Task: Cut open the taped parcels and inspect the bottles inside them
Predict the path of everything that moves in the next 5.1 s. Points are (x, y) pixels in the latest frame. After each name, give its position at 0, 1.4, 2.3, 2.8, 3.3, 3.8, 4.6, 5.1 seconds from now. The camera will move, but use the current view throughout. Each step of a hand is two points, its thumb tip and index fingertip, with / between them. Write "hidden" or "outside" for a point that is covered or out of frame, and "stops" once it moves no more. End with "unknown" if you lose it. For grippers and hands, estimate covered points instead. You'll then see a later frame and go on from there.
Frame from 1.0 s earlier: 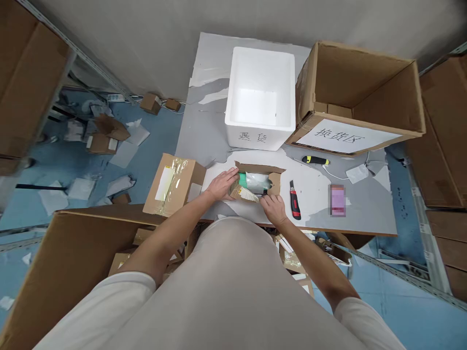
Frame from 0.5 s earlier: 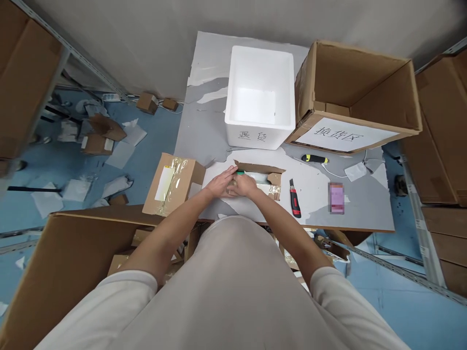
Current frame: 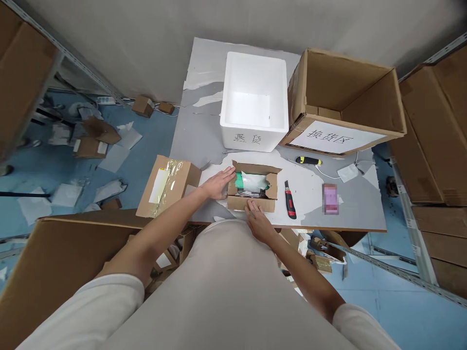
small open brown cardboard parcel: (252, 187) (254, 187) (252, 187) (249, 181) (246, 159) stops
green and white product box: (251, 182) (249, 181) (254, 179) (249, 173) (270, 187) (254, 197) (256, 198) (254, 192)
left hand: (226, 197)/(236, 174) (236, 206)/(229, 170) (237, 205)/(229, 170) (238, 196)/(227, 166) (232, 188)/(218, 176) (254, 204)/(250, 183) (257, 210)/(250, 186) (255, 202)/(254, 182)
right hand: (249, 219)/(244, 209) (266, 187)/(264, 178) (260, 189)/(262, 174) (254, 184)/(253, 172) (288, 205)/(305, 192) (271, 218)/(279, 192) (255, 206)/(263, 190) (260, 199)/(255, 188)

